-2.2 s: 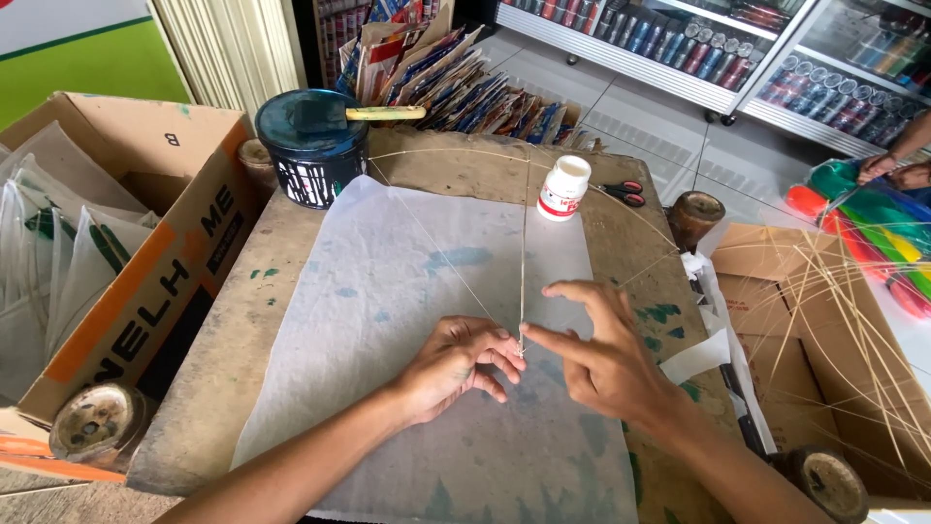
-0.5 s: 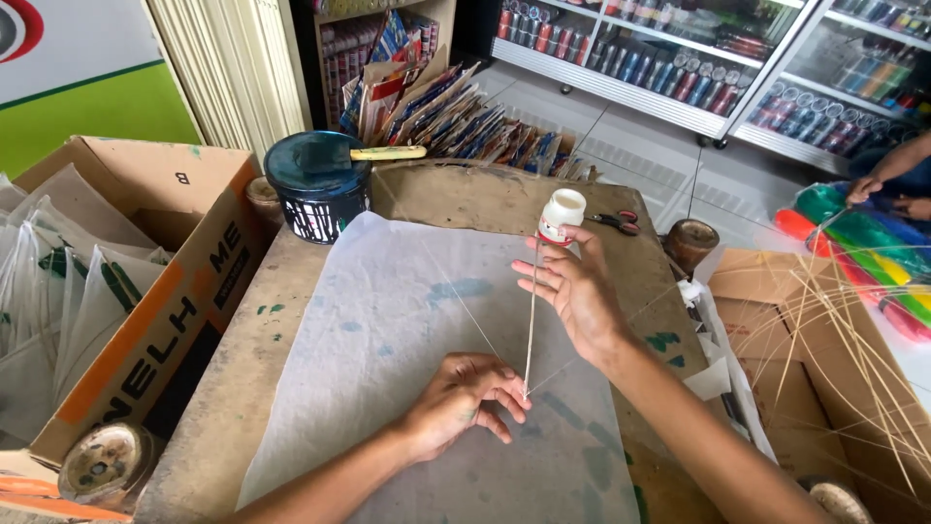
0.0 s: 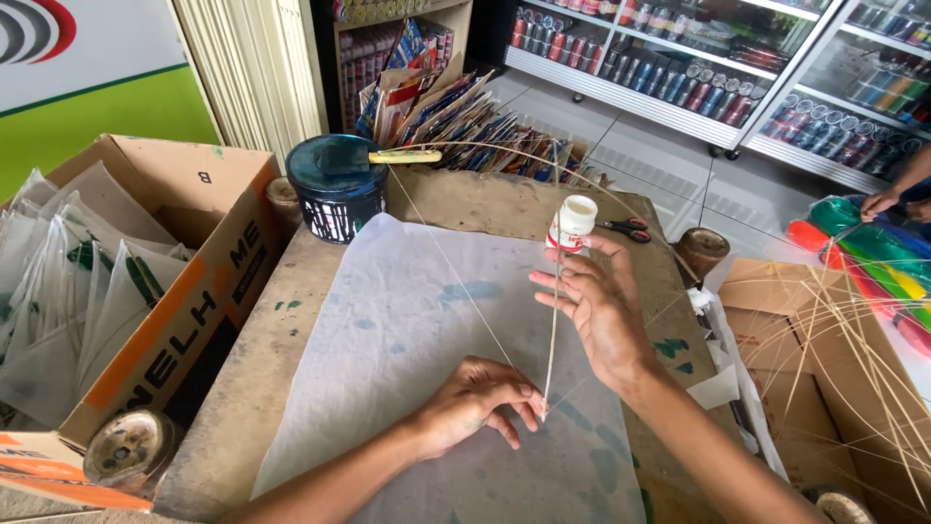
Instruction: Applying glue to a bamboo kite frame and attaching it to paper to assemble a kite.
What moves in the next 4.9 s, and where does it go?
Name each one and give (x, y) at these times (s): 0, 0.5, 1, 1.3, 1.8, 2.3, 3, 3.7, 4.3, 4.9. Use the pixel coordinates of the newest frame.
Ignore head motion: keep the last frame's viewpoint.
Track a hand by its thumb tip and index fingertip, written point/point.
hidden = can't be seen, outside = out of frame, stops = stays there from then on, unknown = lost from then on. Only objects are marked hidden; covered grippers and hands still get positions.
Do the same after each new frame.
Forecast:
bamboo kite frame with string: (557, 269) (539, 293) (528, 294) (539, 283) (531, 286) (513, 280) (533, 274) (434, 282) (425, 289) (439, 305)
left hand: (525, 393)/(538, 409) (482, 383)/(512, 367) (530, 255)/(527, 231) (561, 214)/(556, 198) (557, 191)/(547, 191) (558, 173)/(552, 180) (559, 174)/(553, 178) (449, 172)/(447, 175) (383, 234)/(387, 230) (490, 218)/(500, 217)
right hand: (572, 282)/(581, 239) (559, 318)/(563, 269) (535, 351)/(545, 302) (544, 343)/(549, 300) (549, 335)/(553, 296) (582, 260)/(625, 216) (629, 239)/(652, 206) (579, 243)/(603, 208) (553, 232)/(573, 198) (544, 236)/(562, 200)

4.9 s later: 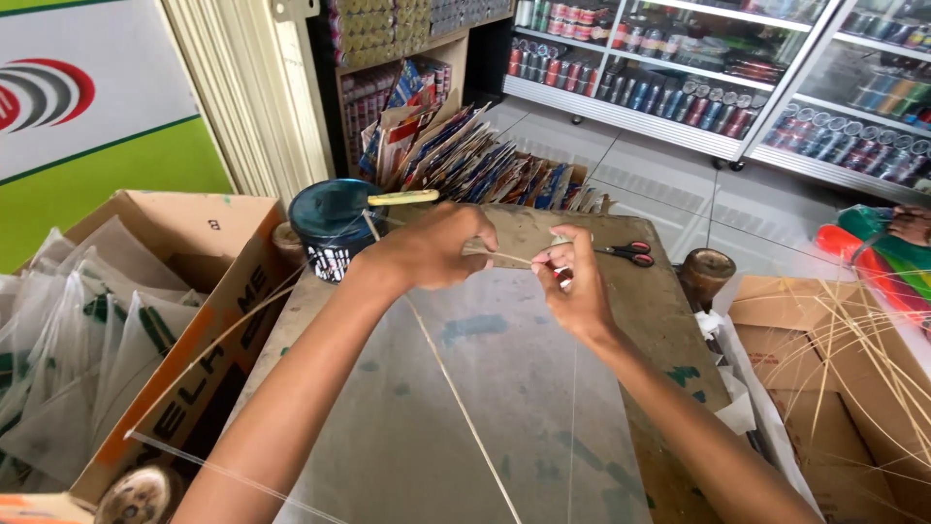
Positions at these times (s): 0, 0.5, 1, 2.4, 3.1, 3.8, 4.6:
bamboo kite frame with string: (433, 346) (435, 348) (442, 335) (397, 362) (390, 368) (385, 371) (382, 369)
left hand: (478, 258)/(489, 255) (457, 260)/(445, 277) (318, 327)/(345, 315) (520, 268)/(516, 270) (503, 281)/(503, 284) (497, 286)/(500, 288) (495, 284)/(500, 284)
right hand: (538, 267)/(554, 231) (546, 260)/(564, 222) (549, 259)/(573, 222) (577, 265)/(572, 231) (551, 272)/(563, 243) (552, 276)/(566, 246) (587, 282)/(572, 258)

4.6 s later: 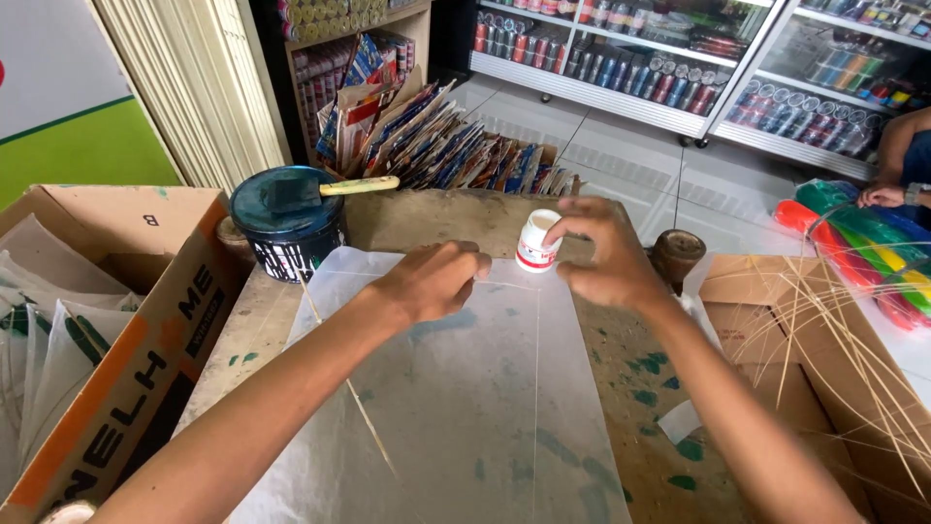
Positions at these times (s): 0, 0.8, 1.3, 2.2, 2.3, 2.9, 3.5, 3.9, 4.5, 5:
bamboo kite frame with string: (349, 378) (356, 396) (356, 399) (351, 402) stops
right hand: (567, 274)/(550, 249) (560, 307)/(511, 278) (569, 304)/(526, 284) (564, 310)/(531, 288) (565, 309)/(531, 285) (565, 311)/(537, 288) (551, 314)/(513, 298) (529, 297)/(513, 300) (523, 298)/(510, 301) (522, 296)/(509, 290)

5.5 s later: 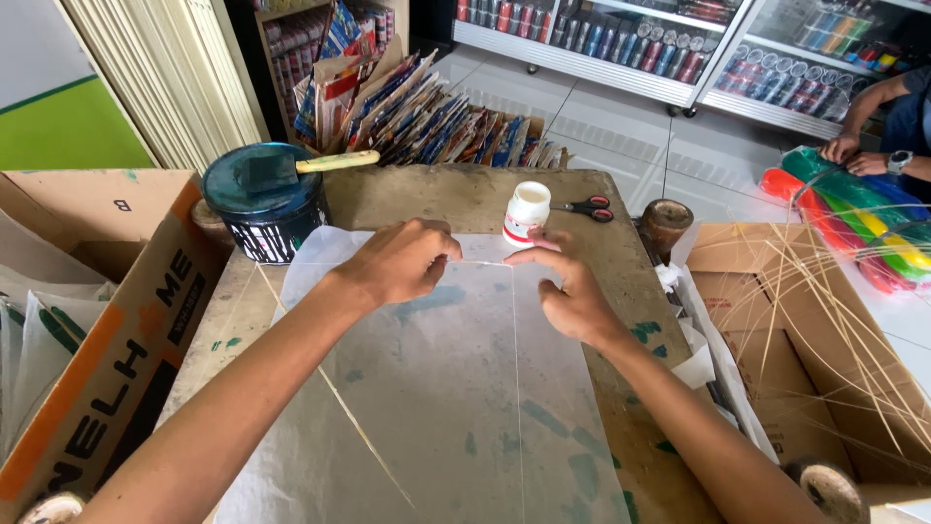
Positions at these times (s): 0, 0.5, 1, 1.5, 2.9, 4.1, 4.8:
left hand: (441, 259)/(455, 260) (446, 255)/(462, 256) (442, 257)/(457, 257) (437, 259)/(451, 260) (450, 266)/(453, 276) (439, 259)/(440, 271) (453, 262)/(468, 274)
right hand: (549, 291)/(502, 263) (535, 290)/(502, 261) (534, 289)/(500, 261) (538, 288)/(508, 262) (539, 284)/(498, 268) (541, 287)/(511, 269) (512, 296)/(516, 220)

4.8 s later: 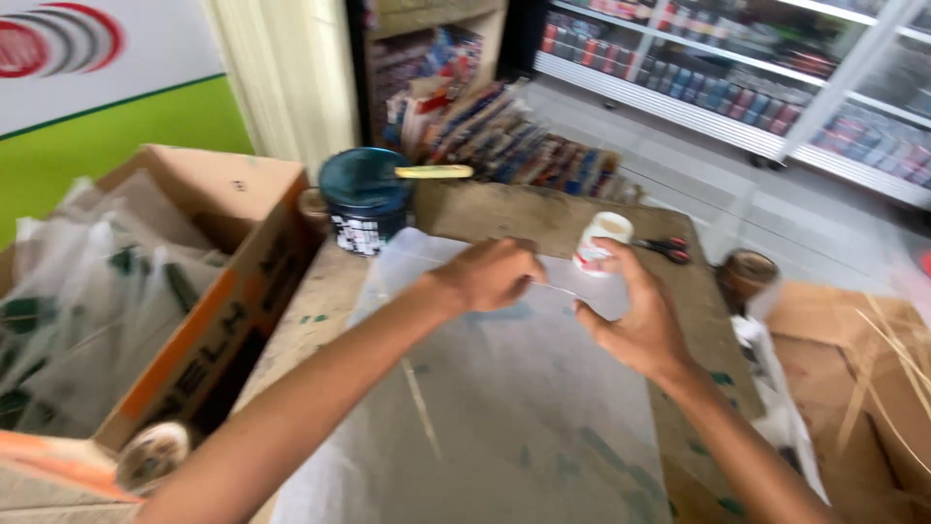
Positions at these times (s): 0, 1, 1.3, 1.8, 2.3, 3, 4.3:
right hand: (580, 316)/(594, 243) (604, 260)/(580, 286) (593, 264)/(574, 292) (588, 260)/(566, 290) (614, 288)/(596, 293) (608, 296)/(586, 289) (574, 310)/(587, 227)

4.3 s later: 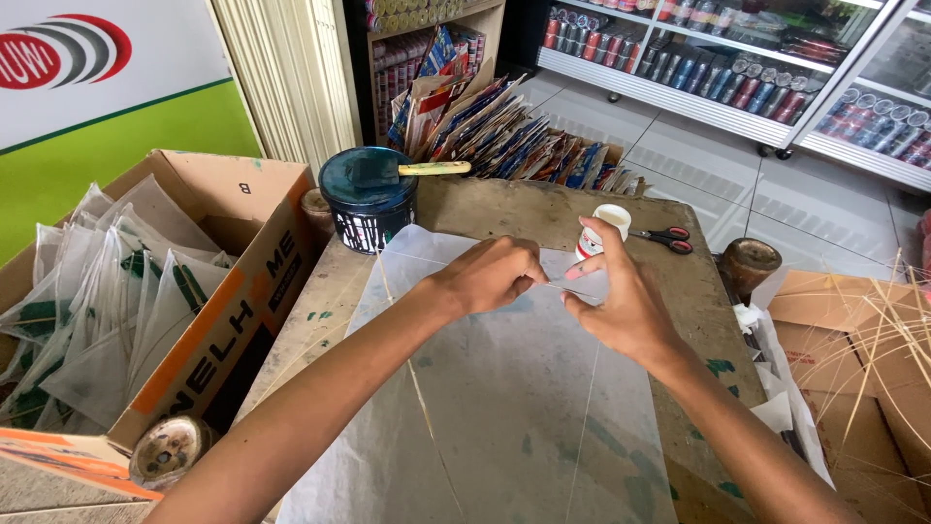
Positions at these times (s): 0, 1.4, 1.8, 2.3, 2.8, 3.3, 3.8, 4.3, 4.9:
bamboo kite frame with string: (416, 378) (482, 352) (500, 348) (541, 348) (591, 342) (597, 332) (600, 339) (593, 346) (563, 358)
left hand: (528, 281)/(530, 286) (444, 289)/(456, 284) (450, 271)/(461, 257) (502, 260)/(514, 244) (512, 208)/(520, 184) (432, 201)/(445, 191) (474, 229)/(469, 210) (430, 224)/(433, 221) (427, 228)/(431, 225)
right hand: (570, 301)/(581, 219) (633, 295)/(664, 225) (592, 272)/(599, 202) (560, 263)/(542, 209) (656, 247)/(650, 183) (687, 265)/(697, 204) (687, 283)/(695, 223) (674, 292)/(685, 229) (654, 303)/(662, 247)

